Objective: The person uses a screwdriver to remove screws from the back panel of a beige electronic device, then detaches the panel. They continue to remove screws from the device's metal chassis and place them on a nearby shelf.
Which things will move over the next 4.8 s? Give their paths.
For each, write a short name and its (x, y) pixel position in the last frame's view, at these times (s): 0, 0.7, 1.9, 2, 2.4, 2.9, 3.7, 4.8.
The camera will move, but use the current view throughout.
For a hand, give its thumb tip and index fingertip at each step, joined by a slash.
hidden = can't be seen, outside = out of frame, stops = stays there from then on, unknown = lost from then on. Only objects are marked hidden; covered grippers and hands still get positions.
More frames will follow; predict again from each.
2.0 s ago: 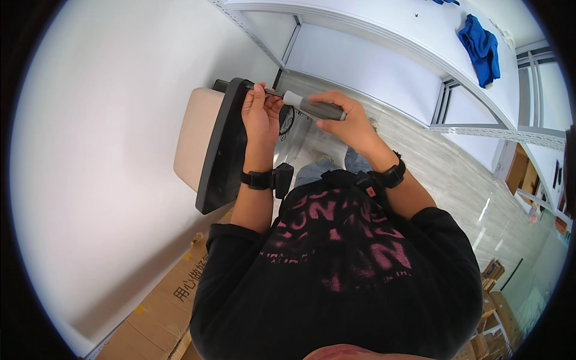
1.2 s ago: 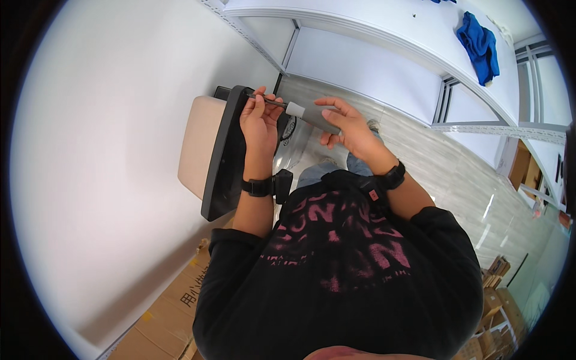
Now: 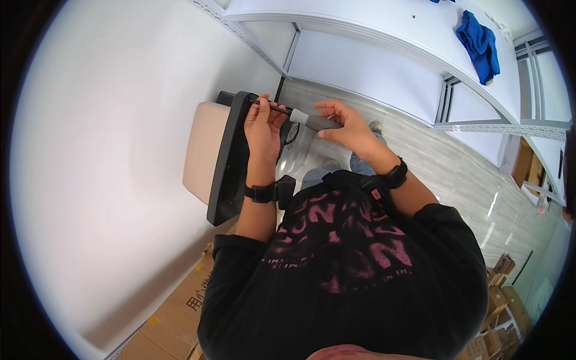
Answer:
gray-handled screwdriver: (301, 117) (299, 115) (298, 119) (299, 119) (300, 119) (310, 120) (448, 76) (386, 54)
small metal screw: hidden hidden hidden hidden (251, 101) (255, 100) (420, 21) (433, 16)
left hand: (260, 101)/(268, 96) (257, 101)/(263, 94) (255, 104)/(261, 96) (255, 104)/(261, 96) (254, 105)/(262, 96) (250, 103)/(263, 91) (415, 24)/(411, 25) (338, 33)/(345, 31)

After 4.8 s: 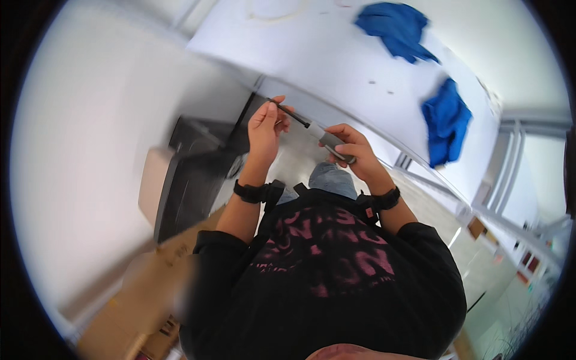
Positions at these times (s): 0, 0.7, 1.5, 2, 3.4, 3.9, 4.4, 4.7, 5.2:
gray-handled screwdriver: (316, 131) (210, 240) (194, 247) stops
left hand: (272, 103)/(284, 98) (180, 224)/(186, 217) (167, 228)/(172, 222) (166, 228)/(172, 221) (171, 230)/(174, 223) stops
right hand: (339, 146)/(328, 131) (223, 252)/(218, 240) (207, 262)/(203, 251) (207, 261)/(203, 249) (204, 264)/(201, 251) (207, 263)/(202, 249) (206, 260)/(202, 251) (207, 258)/(205, 246) (210, 263)/(203, 250)

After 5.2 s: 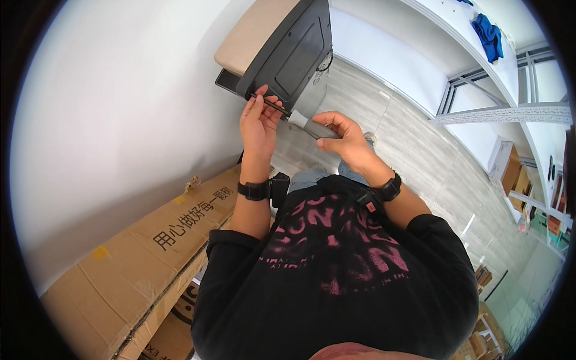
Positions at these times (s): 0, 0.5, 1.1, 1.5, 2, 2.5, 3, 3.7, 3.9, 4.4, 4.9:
gray-handled screwdriver: (299, 119) (300, 117) (334, 111) (406, 75) (439, 29) (449, 18) (456, 29) (373, 59) (367, 63) (355, 57) (353, 55)
small metal screw: hidden hidden (281, 83) (375, 30) outside outside outside outside hidden hidden hidden
left hand: (258, 96)/(265, 87) (259, 96)/(265, 87) (273, 82)/(286, 75) (365, 30)/(370, 32) outside outside (428, 3)/outside (336, 44)/(341, 43) (332, 46)/(334, 44) (325, 37)/(327, 36) (321, 38)/(324, 36)
right hand: (321, 144)/(314, 120) (323, 143)/(318, 124) (356, 138)/(354, 116) (422, 99)/(418, 87) (453, 43)/(447, 39) (458, 29)/(454, 28) (465, 40)/(461, 39) (396, 63)/(386, 63) (388, 66)/(379, 65) (377, 60)/(368, 62) (375, 57)/(366, 59)

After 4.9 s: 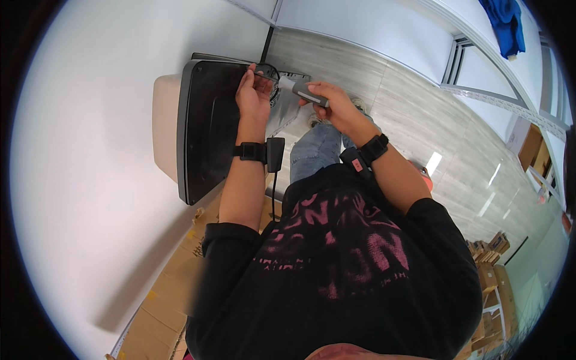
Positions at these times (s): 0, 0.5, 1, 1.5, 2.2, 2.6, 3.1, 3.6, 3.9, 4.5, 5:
gray-handled screwdriver: (289, 85) (288, 85) (285, 83) (287, 86) (287, 87) (288, 87) (287, 89) (287, 89) (288, 88) (291, 85) (309, 82)
left hand: (248, 72)/(253, 66) (246, 72)/(251, 66) (245, 71)/(250, 66) (251, 69)/(253, 67) (248, 69)/(252, 67) (249, 69)/(251, 67) (249, 70)/(251, 67) (249, 72)/(251, 68) (250, 72)/(253, 67) (240, 73)/(253, 67) (255, 67)/(264, 60)
right hand: (312, 86)/(304, 88) (313, 84)/(304, 90) (310, 81)/(301, 87) (314, 83)/(303, 83) (306, 92)/(303, 82) (308, 93)/(300, 87) (309, 89)/(301, 87) (308, 97)/(301, 90) (306, 92)/(302, 86) (308, 104)/(304, 85) (332, 100)/(326, 84)

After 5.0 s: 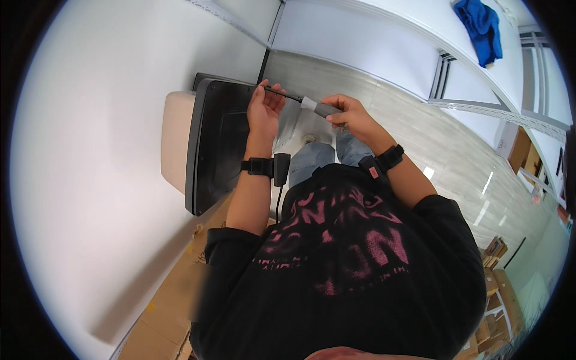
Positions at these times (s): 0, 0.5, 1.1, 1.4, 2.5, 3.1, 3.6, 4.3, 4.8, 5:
gray-handled screwdriver: (307, 103) (370, 92) (454, 59) (454, 55) (302, 112) (299, 110) stops
small metal screw: (263, 86) (329, 51) (427, 1) (427, 3) hidden hidden hidden hidden hidden hidden
left hand: (259, 88)/(266, 82) (321, 48)/(324, 50) (415, 5)/(414, 2) (413, 8)/(412, 4) (275, 101)/(277, 97) (272, 100)/(273, 96) stops
right hand: (329, 118)/(322, 104) (392, 111)/(386, 99) (469, 81)/(461, 73) (470, 73)/(461, 66) (322, 115)/(316, 115) (321, 111)/(312, 115) (313, 116)/(313, 108) (319, 108)/(317, 104) (320, 105)/(318, 101) (319, 107)/(315, 107)

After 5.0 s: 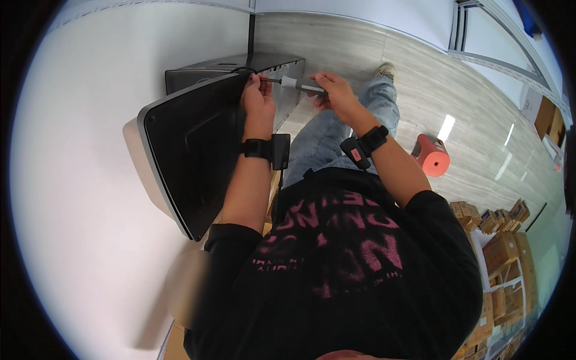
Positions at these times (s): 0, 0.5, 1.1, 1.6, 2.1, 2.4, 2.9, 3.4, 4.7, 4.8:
gray-handled screwdriver: (291, 83) (291, 85) (294, 85) (306, 85) (412, 55) (477, 40) (482, 41) (393, 36) (278, 171) (279, 172)
small metal screw: hidden hidden hidden (255, 76) outside outside outside outside hidden hidden
left hand: (254, 74)/(254, 73) (257, 75)/(254, 74) (257, 75)/(256, 75) (251, 77)/(261, 72) outside outside outside (316, 24)/(321, 17) (247, 164)/(250, 158) (247, 164)/(250, 158)
right hand: (316, 79)/(312, 77) (310, 89)/(308, 84) (313, 94)/(310, 84) (330, 93)/(326, 85) (443, 75)/(432, 67) (499, 70)/(489, 58) (502, 68)/(494, 59) (425, 40)/(412, 39) (295, 174)/(293, 176) (296, 174)/(293, 176)

